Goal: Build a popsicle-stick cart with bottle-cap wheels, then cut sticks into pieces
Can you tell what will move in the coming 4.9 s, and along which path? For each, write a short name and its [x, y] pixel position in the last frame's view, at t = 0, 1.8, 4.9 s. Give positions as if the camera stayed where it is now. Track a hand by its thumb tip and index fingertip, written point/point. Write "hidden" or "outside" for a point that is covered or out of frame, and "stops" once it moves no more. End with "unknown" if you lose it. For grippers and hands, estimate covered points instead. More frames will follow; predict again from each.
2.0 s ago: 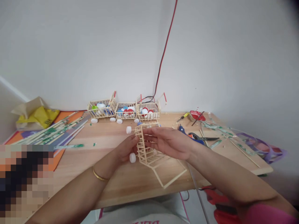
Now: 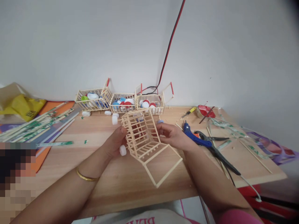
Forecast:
right hand: [155, 139]/[152, 134] [157, 133]/[153, 125] [159, 132]/[154, 121]

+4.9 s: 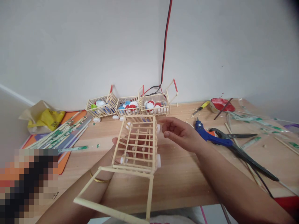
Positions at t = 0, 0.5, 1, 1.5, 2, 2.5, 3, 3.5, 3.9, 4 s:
wooden stick cart with white bottle-cap wheels: hidden hidden [140, 131] [142, 128] [146, 125] [146, 127] [146, 126] [154, 124] [172, 126] [171, 126]
right hand: [164, 133]/[158, 122] [165, 133]/[159, 121] [164, 135]/[159, 120] [159, 141]/[155, 120] [165, 131]/[161, 115] [163, 147]/[161, 116] [170, 150]/[171, 103] [183, 136]/[164, 109] [198, 116]/[166, 112] [200, 114]/[169, 110]

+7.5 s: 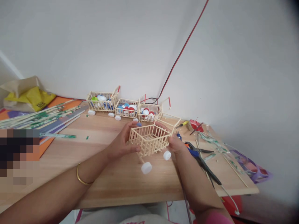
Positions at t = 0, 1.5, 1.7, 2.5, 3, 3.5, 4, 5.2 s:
wooden stick cart with white bottle-cap wheels: [150, 140] [143, 134] [142, 133] [147, 129] [148, 130] [145, 131] [143, 132] [143, 134]
left hand: [140, 149]/[138, 124] [136, 146]/[133, 116] [135, 144]/[133, 116] [136, 138]/[133, 117] [135, 136]/[134, 116] [132, 139]/[134, 117] [131, 144]/[131, 114] [133, 130]/[132, 116]
right hand: [170, 139]/[154, 124] [154, 153]/[156, 118] [152, 150]/[156, 118] [156, 143]/[159, 117] [158, 144]/[161, 116] [156, 146]/[159, 117] [154, 148]/[156, 118] [157, 143]/[154, 124]

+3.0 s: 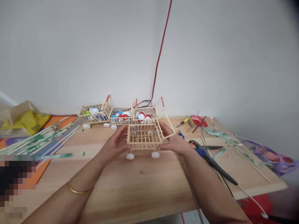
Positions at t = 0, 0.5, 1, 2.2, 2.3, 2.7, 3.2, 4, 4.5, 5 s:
wooden stick cart with white bottle-cap wheels: [144, 136] [141, 139] [139, 139] [139, 142] [139, 140] [141, 144] [141, 149] [138, 143] [141, 147] [146, 150]
left hand: [131, 146]/[128, 124] [127, 149]/[127, 125] [127, 155]/[125, 122] [126, 140]/[126, 124] [126, 138]/[126, 126] [125, 141]/[136, 137] [123, 138]/[132, 146] [117, 133]/[131, 142] [118, 142]/[130, 148] [125, 149]/[135, 148]
right hand: [157, 150]/[156, 120] [154, 153]/[154, 121] [152, 156]/[152, 122] [154, 150]/[150, 129] [153, 146]/[150, 128] [160, 140]/[151, 129] [173, 131]/[160, 125] [168, 132]/[157, 131] [166, 140]/[154, 140] [167, 143]/[160, 144]

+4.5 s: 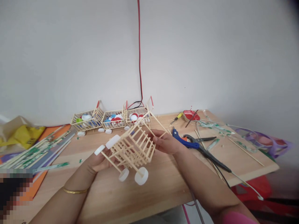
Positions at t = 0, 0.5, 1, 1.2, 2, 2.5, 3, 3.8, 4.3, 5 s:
wooden stick cart with white bottle-cap wheels: [133, 148] [137, 150] [140, 155] [139, 156] [136, 157] [135, 155] [136, 152] [138, 152] [139, 150] [138, 149]
left hand: [111, 145]/[123, 150] [117, 152]/[128, 149] [116, 148]/[122, 136] [123, 159]/[128, 138] [124, 175]/[129, 165] [127, 174]/[129, 140] [130, 176]/[128, 141] unknown
right hand: [154, 138]/[145, 139] [155, 141]/[151, 143] [154, 155]/[151, 154] [151, 159]/[149, 156] [157, 158]/[149, 147] [150, 138]/[147, 138] [148, 135]/[146, 133] [157, 159]/[145, 136] [152, 161]/[139, 137] [150, 155]/[139, 136]

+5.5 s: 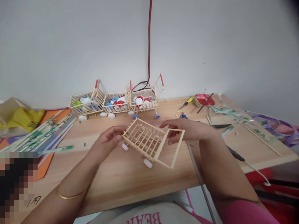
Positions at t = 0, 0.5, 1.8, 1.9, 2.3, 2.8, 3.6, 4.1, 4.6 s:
wooden stick cart with white bottle-cap wheels: [145, 139] [139, 137] [129, 121] [131, 122] [133, 125] [133, 124] [129, 121] [136, 127] [135, 126]
left hand: [123, 136]/[125, 133] [119, 130]/[126, 129] [122, 144]/[114, 124] [126, 146]/[114, 125] [133, 151]/[117, 129] [131, 149]/[117, 128] [124, 141]/[113, 127] [135, 152]/[121, 130] [133, 149]/[121, 129]
right hand: [167, 139]/[159, 129] [158, 132]/[152, 128] [145, 147]/[138, 143] [144, 143]/[137, 140] [135, 143]/[127, 134] [135, 139]/[135, 140] [155, 144]/[153, 150] [136, 142]/[131, 139] [134, 142]/[133, 141]

